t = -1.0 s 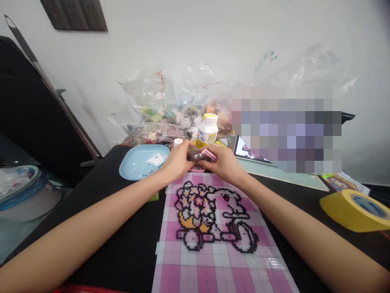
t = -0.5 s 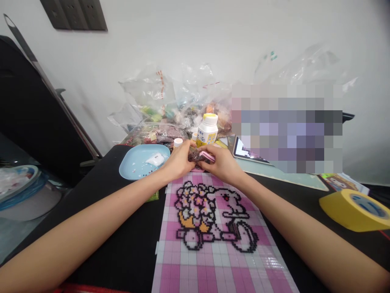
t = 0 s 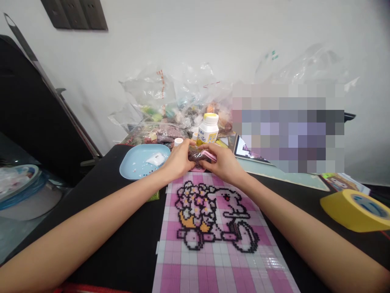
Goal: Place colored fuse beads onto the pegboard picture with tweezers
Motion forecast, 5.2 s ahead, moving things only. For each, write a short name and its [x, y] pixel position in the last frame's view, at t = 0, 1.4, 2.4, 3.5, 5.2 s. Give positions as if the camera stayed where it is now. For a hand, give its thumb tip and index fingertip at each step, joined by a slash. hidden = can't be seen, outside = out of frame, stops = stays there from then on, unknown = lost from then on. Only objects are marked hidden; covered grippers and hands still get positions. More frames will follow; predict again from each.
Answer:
small clear bag of brown beads: [196, 153] [196, 153] [197, 152] [193, 149] [176, 156]
pink tweezers: [209, 155] [211, 152] [214, 151] [208, 148] [179, 144]
left hand: [199, 153]/[197, 147] [199, 153]/[197, 145] [197, 154]/[195, 144] [193, 157]/[190, 141] unknown
right hand: [202, 161]/[198, 150] [202, 161]/[199, 149] [202, 160]/[201, 156] [201, 155]/[199, 147] [174, 149]/[182, 146]

